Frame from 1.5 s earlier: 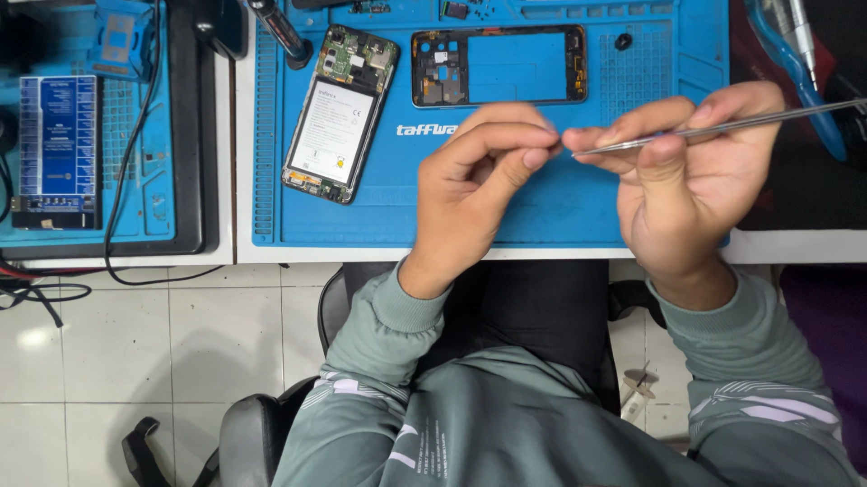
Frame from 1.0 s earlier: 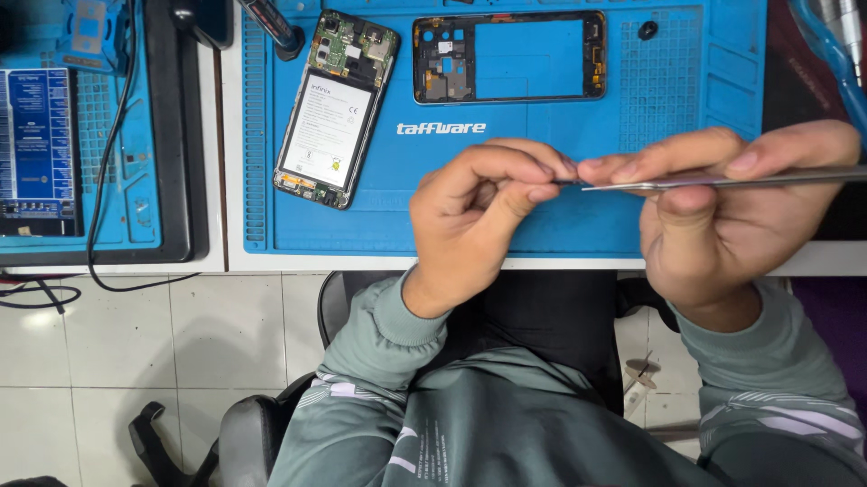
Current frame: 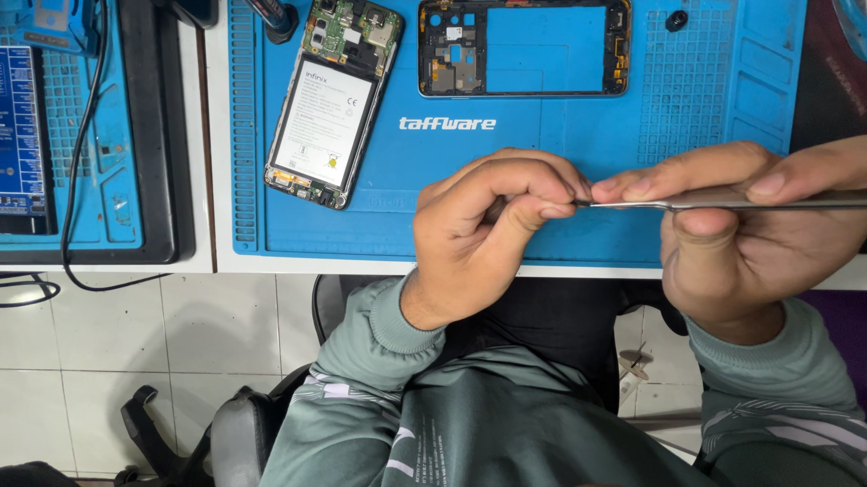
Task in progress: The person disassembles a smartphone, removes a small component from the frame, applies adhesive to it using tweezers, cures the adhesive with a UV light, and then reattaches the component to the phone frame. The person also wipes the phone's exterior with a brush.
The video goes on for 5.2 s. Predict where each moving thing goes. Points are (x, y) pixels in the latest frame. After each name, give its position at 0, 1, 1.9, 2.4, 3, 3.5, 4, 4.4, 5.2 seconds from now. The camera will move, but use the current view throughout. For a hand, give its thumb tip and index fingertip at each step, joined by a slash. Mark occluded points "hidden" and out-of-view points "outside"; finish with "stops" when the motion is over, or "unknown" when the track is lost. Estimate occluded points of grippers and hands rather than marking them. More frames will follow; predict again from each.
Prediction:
right hand: (700, 205)/(664, 188) (715, 220)/(676, 181) (684, 209)/(660, 185) (682, 207)/(666, 176) (694, 200)/(661, 180) (691, 199)/(692, 150) (700, 210)/(663, 184) stops

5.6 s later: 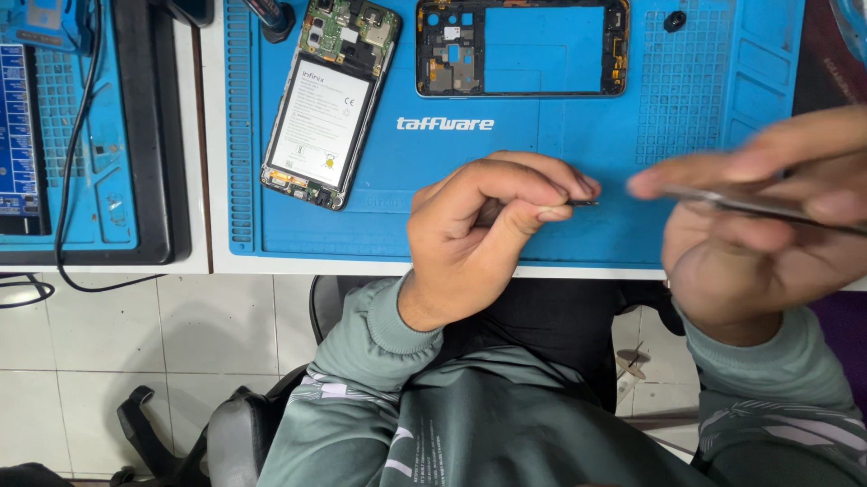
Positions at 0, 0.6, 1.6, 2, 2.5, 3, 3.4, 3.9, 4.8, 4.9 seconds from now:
metal tweezers: (772, 211) (707, 220) (707, 232) (754, 215) (742, 219) (740, 218) (741, 222) stops
small thin black phone component: (581, 203) (589, 208) (587, 220) (579, 207) (576, 212) stops
left hand: (548, 202)/(549, 202) (559, 207)/(557, 203) (570, 224)/(566, 209) (554, 208)/(552, 204) (547, 205)/(552, 205) (550, 207)/(552, 207) stops
right hand: (752, 220)/(727, 184) (608, 215)/(669, 196) (609, 227)/(667, 215) (741, 233)/(708, 180) (713, 218)/(692, 185) (714, 215)/(696, 188) (717, 220)/(693, 192) stops

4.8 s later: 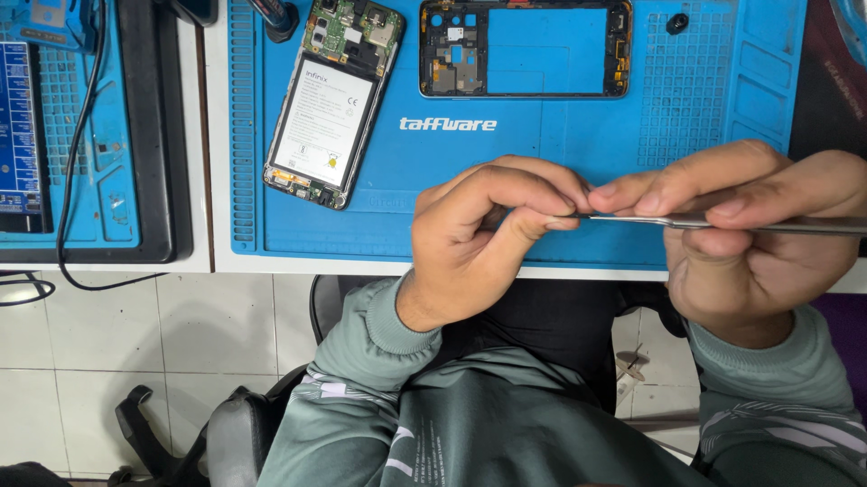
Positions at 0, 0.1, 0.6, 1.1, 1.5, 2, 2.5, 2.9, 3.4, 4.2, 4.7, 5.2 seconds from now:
metal tweezers: (748, 225) (747, 225) (767, 226) (718, 228) (730, 229) (733, 231) (825, 163) (846, 125) (521, 244) (582, 274) (618, 291) outside
small thin black phone component: (580, 215) (578, 215) (585, 215) (588, 220) (598, 212) (596, 210) hidden hidden hidden (625, 326) (642, 440) (622, 355)
small black adhesive bottle: (272, 12) (272, 12) (272, 12) (272, 12) (272, 12) (272, 12) (272, 12) (213, 2) (504, 265) (653, 328) (655, 354) (634, 297)
left hand: (556, 209)/(558, 204) (556, 208)/(559, 205) (557, 211)/(558, 209) (565, 218)/(564, 206) (578, 224)/(576, 194) (573, 215)/(567, 209) (352, 115)/(338, 116) outside (505, 345)/(484, 323) (623, 429)/(600, 402) (621, 454)/(600, 425) (602, 350)/(599, 353)
right hand: (721, 227)/(688, 192) (718, 224)/(691, 193) (747, 234)/(734, 201) (616, 225)/(682, 192) (624, 213)/(696, 185) (634, 207)/(708, 181) (736, 119)/(766, 85) (722, 133)/(768, 108) (550, 307)/(534, 279) (573, 301)/(578, 264) (572, 306)/(583, 271) outside

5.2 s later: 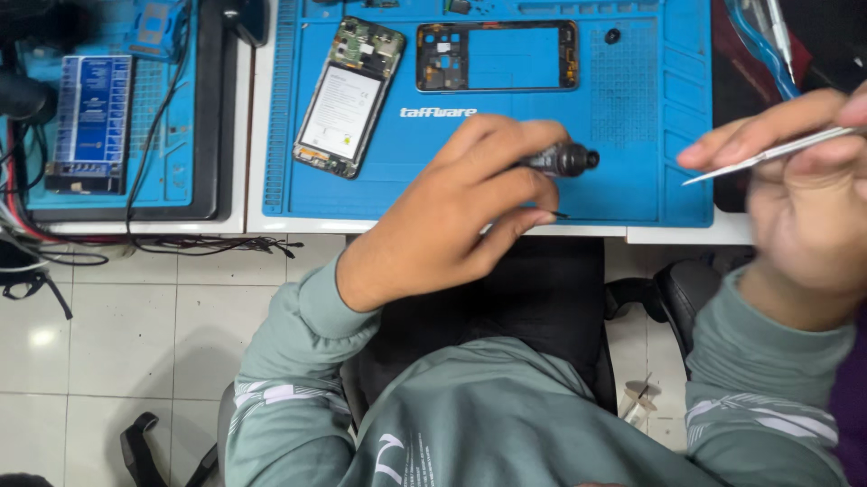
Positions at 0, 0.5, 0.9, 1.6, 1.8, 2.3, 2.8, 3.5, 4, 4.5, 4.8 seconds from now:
metal tweezers: (779, 152) (759, 189) (754, 191) (738, 130) (732, 109) (741, 100) (741, 102) (709, 141) (673, 156) (663, 159) (661, 158)
small thin black phone component: (555, 215) (566, 224) (562, 224) hidden hidden hidden hidden (580, 195) (576, 199) stops
small black adhesive bottle: (553, 161) (567, 180) (565, 180) (424, 72) (284, 56) (310, 47) (338, 38) stops
left hand: (543, 220)/(537, 210) (554, 234)/(553, 215) (552, 234)/(550, 215) (437, 138)/(429, 130) (303, 39)/(302, 29) (321, 42)/(310, 41) (312, 58)/(305, 53) (558, 182)/(565, 177) (549, 185)/(556, 183) (549, 186)/(554, 184) unknown
right hand: (790, 142)/(770, 138) (751, 188)/(690, 174) (730, 186)/(690, 172) (758, 129)/(748, 105) (751, 114)/(739, 97) (735, 111)/(732, 87) (724, 106)/(736, 88) (698, 154)/(696, 130) (660, 154)/(643, 146) (653, 160)/(627, 160) (655, 158)/(638, 150)

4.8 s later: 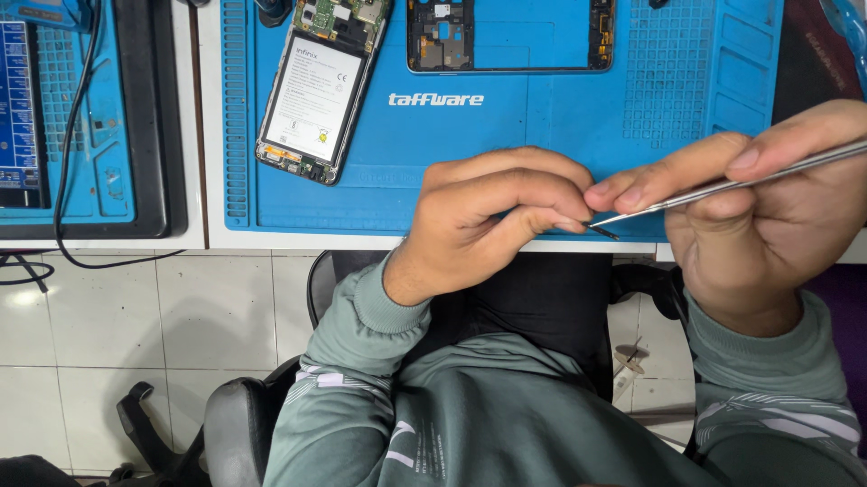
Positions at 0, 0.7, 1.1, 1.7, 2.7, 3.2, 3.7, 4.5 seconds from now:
metal tweezers: (734, 184) (748, 211) (741, 223) (739, 219) (736, 212) stops
right hand: (727, 186)/(700, 162) (740, 211)/(703, 184) (726, 223)/(714, 187) (727, 226)/(697, 203) (722, 211)/(677, 188) (712, 220)/(686, 194) (722, 221)/(702, 185) (709, 220)/(685, 199)

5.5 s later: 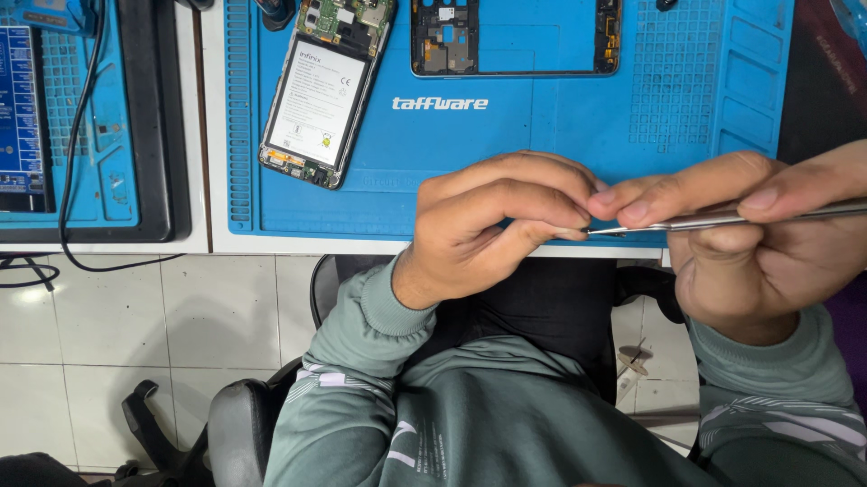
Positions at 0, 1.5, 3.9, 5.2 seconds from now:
metal tweezers: (742, 218) (773, 196) outside outside
right hand: (729, 219)/(704, 188) (732, 217)/(729, 176) unknown

